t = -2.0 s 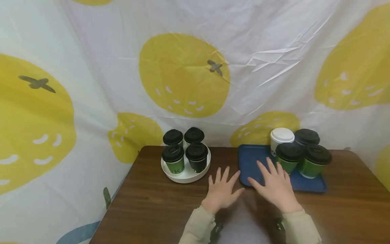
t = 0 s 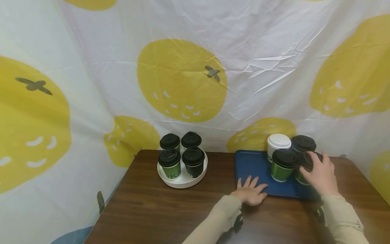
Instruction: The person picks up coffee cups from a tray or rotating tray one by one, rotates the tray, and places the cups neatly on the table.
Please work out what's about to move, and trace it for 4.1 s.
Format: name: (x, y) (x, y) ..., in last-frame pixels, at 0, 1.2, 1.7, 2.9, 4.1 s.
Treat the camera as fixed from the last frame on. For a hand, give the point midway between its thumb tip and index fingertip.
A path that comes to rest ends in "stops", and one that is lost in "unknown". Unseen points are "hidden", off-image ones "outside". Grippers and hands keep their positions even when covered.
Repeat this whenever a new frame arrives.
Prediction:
green coffee cup with black lid: (308, 167) (317, 176) (326, 183) (362, 200) (376, 209)
right hand: (294, 157) (302, 163) (309, 169) (343, 182) (357, 190)

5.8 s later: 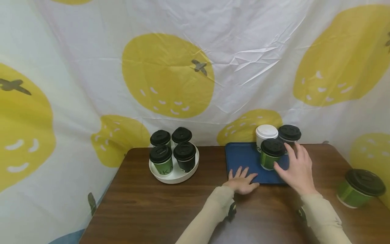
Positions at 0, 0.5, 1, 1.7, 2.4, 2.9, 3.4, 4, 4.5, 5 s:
right hand: (271, 152) (260, 147) (257, 146) (258, 146) (258, 146) (258, 146) (258, 146) (259, 147) (260, 147) (262, 148)

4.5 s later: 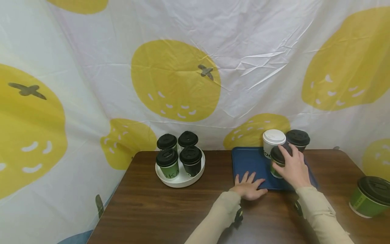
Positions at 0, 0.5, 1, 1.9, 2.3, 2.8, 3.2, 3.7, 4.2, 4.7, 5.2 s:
green coffee cup with black lid: (280, 161) (283, 162) (284, 163) (288, 164) (289, 164) (293, 166) (297, 167) (299, 169) (304, 171) (309, 174) (313, 176)
right hand: (267, 152) (269, 153) (271, 153) (276, 155) (277, 155) (279, 156) (283, 157) (285, 158) (290, 160) (294, 163) (298, 165)

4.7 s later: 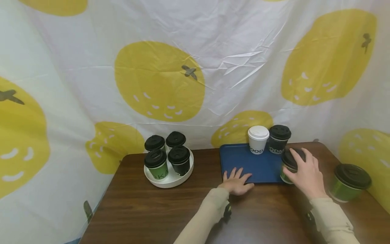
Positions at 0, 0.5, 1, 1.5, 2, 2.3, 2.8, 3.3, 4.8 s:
green coffee cup with black lid: (291, 166) (295, 168) (299, 171) (304, 173) (310, 176) (310, 177) (310, 178) (311, 179) (314, 181)
right hand: (277, 156) (281, 158) (285, 160) (289, 162) (295, 165) (295, 167) (294, 167) (295, 168) (298, 170)

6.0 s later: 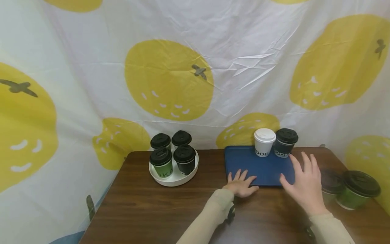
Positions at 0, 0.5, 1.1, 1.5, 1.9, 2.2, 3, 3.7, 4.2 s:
right hand: (277, 163) (268, 153) (272, 141) (274, 136) (274, 134) (274, 136) (275, 136) (275, 136) (276, 139)

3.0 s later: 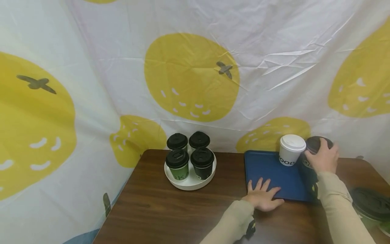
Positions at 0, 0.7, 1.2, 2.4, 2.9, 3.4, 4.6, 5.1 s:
black coffee cup with black lid: (316, 152) (318, 153) (318, 156) (316, 161) (316, 164) (315, 168) (317, 176) (319, 181)
right hand: (303, 143) (304, 144) (305, 147) (302, 152) (301, 154) (301, 157) (302, 164) (303, 167)

